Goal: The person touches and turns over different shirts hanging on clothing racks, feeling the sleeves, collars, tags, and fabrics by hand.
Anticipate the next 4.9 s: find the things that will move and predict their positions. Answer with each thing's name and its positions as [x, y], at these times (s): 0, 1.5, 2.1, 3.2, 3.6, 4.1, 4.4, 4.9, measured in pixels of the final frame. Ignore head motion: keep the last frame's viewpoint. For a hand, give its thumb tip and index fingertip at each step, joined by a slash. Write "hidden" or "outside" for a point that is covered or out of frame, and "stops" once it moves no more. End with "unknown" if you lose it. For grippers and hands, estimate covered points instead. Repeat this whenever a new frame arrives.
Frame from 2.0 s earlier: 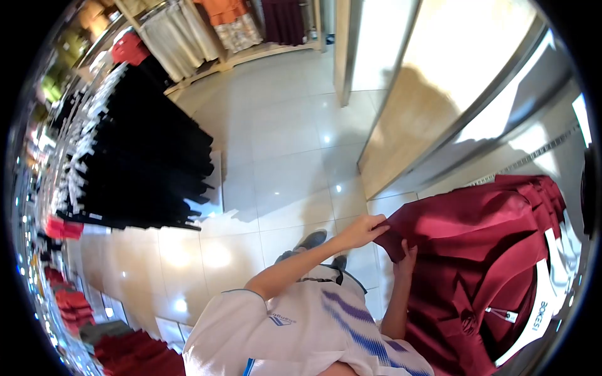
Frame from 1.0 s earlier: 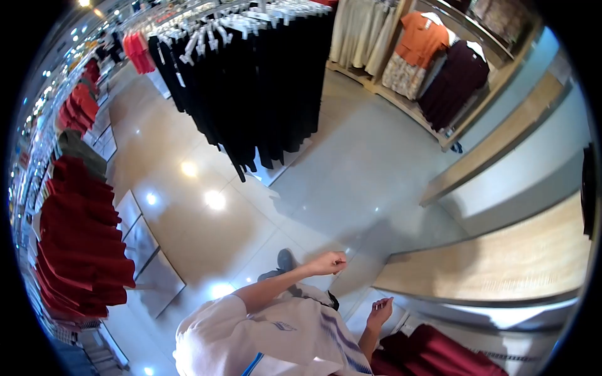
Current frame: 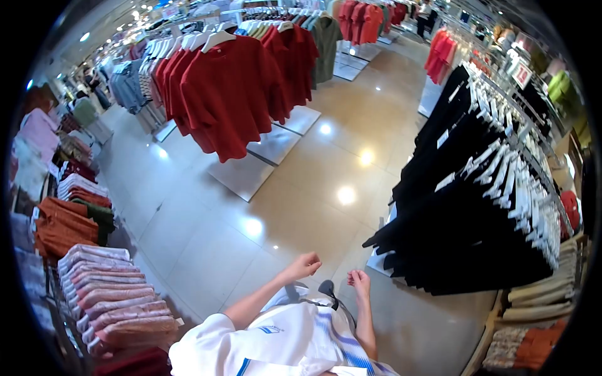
red button-up blouse on white hanger: [229, 94] [229, 94] [229, 94] [232, 75] [236, 84] [244, 73] [240, 75] [239, 86]
left hand: [321, 263]/[318, 265] [237, 140]/[237, 143] [243, 112]/[244, 114] [241, 95]/[238, 97] [241, 86]/[224, 88] [206, 131]/[201, 124] [171, 123]/[171, 120] [144, 95]/[147, 96]
right hand: [354, 270]/[350, 273] [289, 155]/[290, 159] [258, 67]/[257, 64] [246, 31]/[248, 28] [241, 25]/[243, 22] [245, 15]/[247, 12] [244, 18]/[246, 14] [247, 23]/[248, 20]

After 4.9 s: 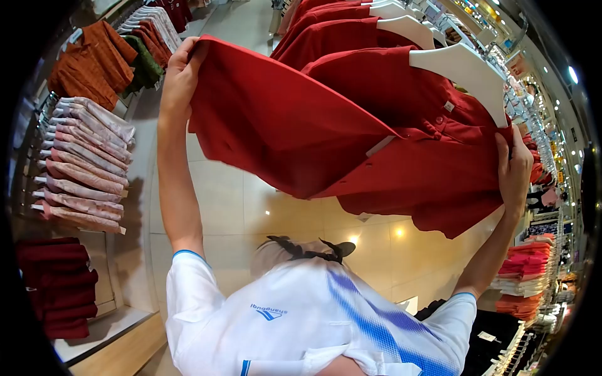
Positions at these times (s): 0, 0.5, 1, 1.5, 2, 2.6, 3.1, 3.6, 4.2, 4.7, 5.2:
red button-up blouse on white hanger: [376, 150] [364, 167] [369, 168] [371, 149] [366, 158] [356, 182] [358, 187] [331, 165] [300, 143] [293, 135] [301, 155]
left hand: [206, 41]/[215, 43] [303, 83]/[315, 89] [352, 144]/[349, 121] [366, 131]/[372, 108] [326, 106]/[334, 90] [311, 143]/[323, 125] [304, 151]/[318, 124] [249, 134]/[261, 104] [222, 144]/[226, 115] [215, 144]/[221, 111] [197, 152]/[207, 125]
right hand: [501, 132]/[504, 126] [462, 138]/[468, 130] [453, 143]/[463, 126] [368, 174]/[392, 164] [478, 178]/[477, 171] [491, 136]/[489, 131] [412, 212]/[398, 202] [427, 231]/[420, 203] [364, 225]/[367, 215] [430, 180]/[419, 176] [398, 190]/[381, 185]

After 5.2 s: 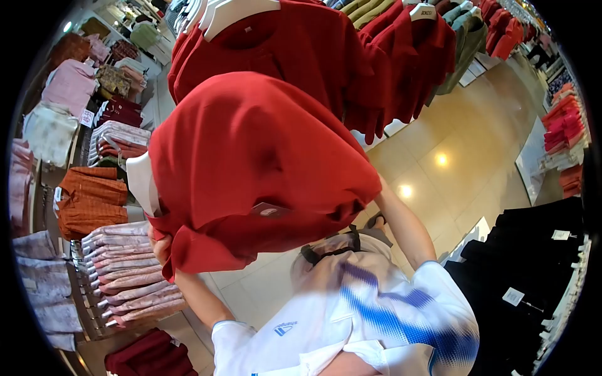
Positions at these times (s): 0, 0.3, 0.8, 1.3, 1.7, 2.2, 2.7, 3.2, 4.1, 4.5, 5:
red button-up blouse on white hanger: [259, 174] [280, 191] [267, 177] [249, 176] [250, 178] [259, 177] [258, 180] [258, 183] [255, 189] [253, 192] [251, 193]
left hand: [164, 235]/[159, 213] [180, 231]/[177, 211] [187, 217]/[186, 197] [182, 225]/[180, 205] [181, 225]/[179, 203] [181, 224]/[180, 204] [185, 226]/[185, 205] [184, 232]/[186, 203] [185, 234]/[185, 208] stops
right hand: [341, 156]/[323, 162] [396, 149]/[381, 148] [387, 146]/[368, 147] [345, 187]/[341, 172] [349, 184]/[340, 175] [352, 191]/[345, 189] [332, 230]/[327, 209] [310, 242]/[308, 215] [313, 254]/[310, 221] [313, 256]/[309, 224] [313, 253]/[305, 225]

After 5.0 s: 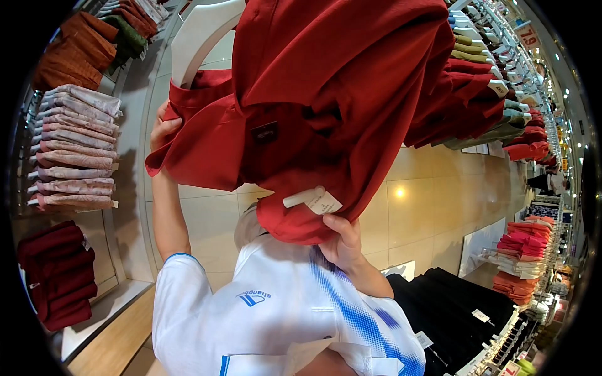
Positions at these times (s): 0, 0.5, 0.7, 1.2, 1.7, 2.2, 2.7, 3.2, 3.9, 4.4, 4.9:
red button-up blouse on white hanger: [296, 118] [294, 115] [293, 114] [292, 114] [286, 103] [293, 98] [294, 95] [320, 117] [368, 116] [382, 60] [371, 51]
left hand: [174, 123]/[193, 95] [174, 121]/[192, 93] [174, 121]/[192, 93] [175, 122]/[192, 93] [170, 115]/[182, 88] [173, 105]/[185, 80] [173, 109]/[183, 84] [224, 122]/[237, 100] [260, 68]/[251, 55] [264, 85]/[256, 87] [299, 134]/[296, 131]
right hand: [327, 218]/[326, 183] [338, 205]/[319, 182] [342, 196]/[316, 181] [315, 202]/[319, 178] [320, 190]/[321, 180] [361, 192]/[362, 174] [357, 181]/[356, 165] [419, 146]/[428, 129] [451, 124]/[460, 113] [483, 69]/[483, 60] [458, 51]/[462, 46]

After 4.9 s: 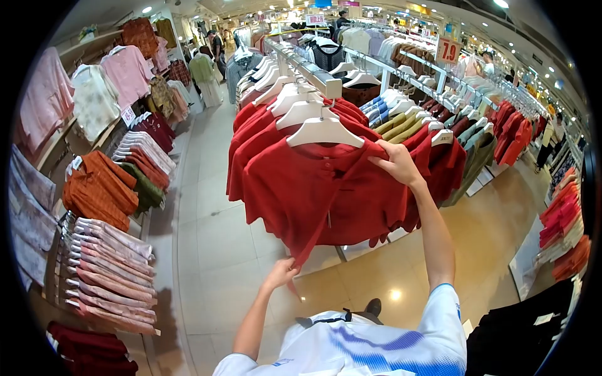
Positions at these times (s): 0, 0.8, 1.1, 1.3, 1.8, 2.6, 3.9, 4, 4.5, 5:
red button-up blouse on white hanger: [320, 193] [318, 192] [322, 192] [329, 191] [347, 186] [353, 197] [332, 202] [326, 200] [314, 197] [318, 203]
left hand: [298, 268]/[296, 266] [312, 266]/[309, 269] [306, 262]/[308, 266] [315, 255]/[312, 260] [395, 219]/[389, 209] [371, 232]/[369, 225] [344, 231]/[337, 231] [340, 230]/[329, 230] [333, 249]/[330, 247] [346, 260]/[344, 260]
right hand: [373, 157]/[376, 149] [388, 187]/[388, 183] [399, 178]/[396, 179] [401, 177]/[397, 182] [404, 194]/[400, 199] [390, 173]/[375, 168] [388, 238]/[387, 233] [383, 243]/[381, 237] [370, 251]/[370, 250] [355, 273]/[353, 270]

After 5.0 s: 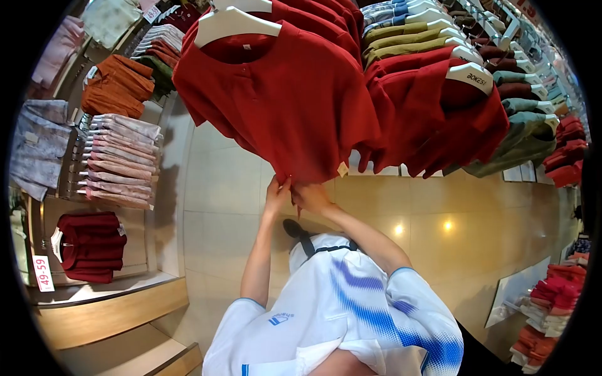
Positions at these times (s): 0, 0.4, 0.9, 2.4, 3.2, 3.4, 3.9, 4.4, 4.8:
red button-up blouse on white hanger: [277, 103] [273, 106] [279, 122] [287, 117] [282, 114] [282, 109] [291, 119] [277, 121] [268, 118]
left hand: [289, 178]/[289, 176] [282, 177]/[283, 176] [251, 171]/[260, 164] [237, 169]/[244, 163] [284, 177]/[287, 168] [306, 177]/[308, 172] [323, 209]/[312, 194] [292, 224]/[280, 208] [290, 231]/[276, 209]
right hand: [297, 196]/[298, 191] [311, 204]/[311, 200] [317, 205]/[313, 199] [360, 186]/[350, 188] [337, 202]/[345, 180] [315, 211]/[319, 187] [326, 191]/[320, 194] [316, 186]/[308, 187] [293, 196]/[287, 187]

